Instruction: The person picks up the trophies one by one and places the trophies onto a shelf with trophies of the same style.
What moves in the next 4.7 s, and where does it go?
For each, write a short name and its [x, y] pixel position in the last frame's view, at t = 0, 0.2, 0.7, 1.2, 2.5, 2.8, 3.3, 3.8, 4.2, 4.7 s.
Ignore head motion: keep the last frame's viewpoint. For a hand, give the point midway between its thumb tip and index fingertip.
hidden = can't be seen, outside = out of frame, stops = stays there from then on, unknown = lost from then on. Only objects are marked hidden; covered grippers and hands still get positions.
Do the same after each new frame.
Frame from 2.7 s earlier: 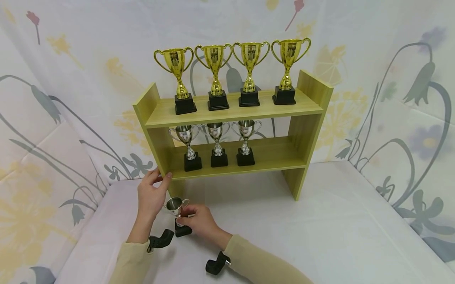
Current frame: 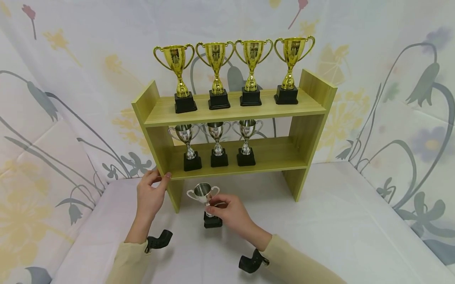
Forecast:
small silver trophy with black base: [208, 205] [210, 206] [214, 206] [220, 207] [244, 197] [248, 195] [255, 189] [261, 183] [266, 178] [273, 171]
right hand: [208, 207] [210, 207] [215, 208] [221, 208] [244, 199] [248, 196] [255, 191] [261, 184] [266, 178] [272, 172]

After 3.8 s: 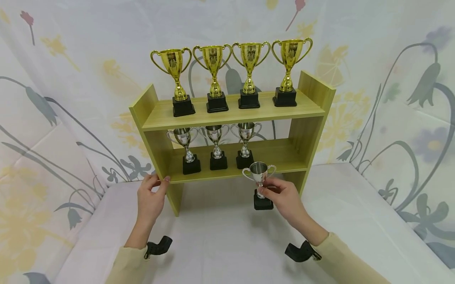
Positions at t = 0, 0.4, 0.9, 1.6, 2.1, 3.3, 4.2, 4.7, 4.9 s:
small silver trophy with black base: [261, 185] [265, 180] [273, 173] [278, 165] [280, 163] [284, 157] [281, 154] stops
right hand: [260, 186] [265, 181] [271, 174] [276, 166] [279, 163] [282, 158] [279, 153] stops

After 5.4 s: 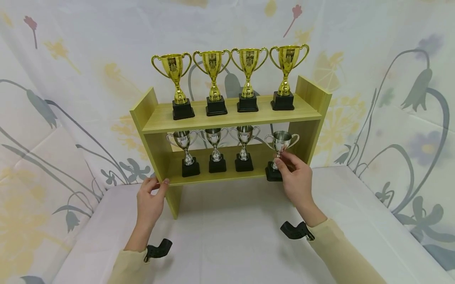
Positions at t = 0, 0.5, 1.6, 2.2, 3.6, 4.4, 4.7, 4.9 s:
small silver trophy with black base: [278, 155] [278, 155] [277, 153] [276, 151] [275, 147] stops
right hand: [277, 156] [277, 157] [277, 155] [276, 154] [274, 148] stops

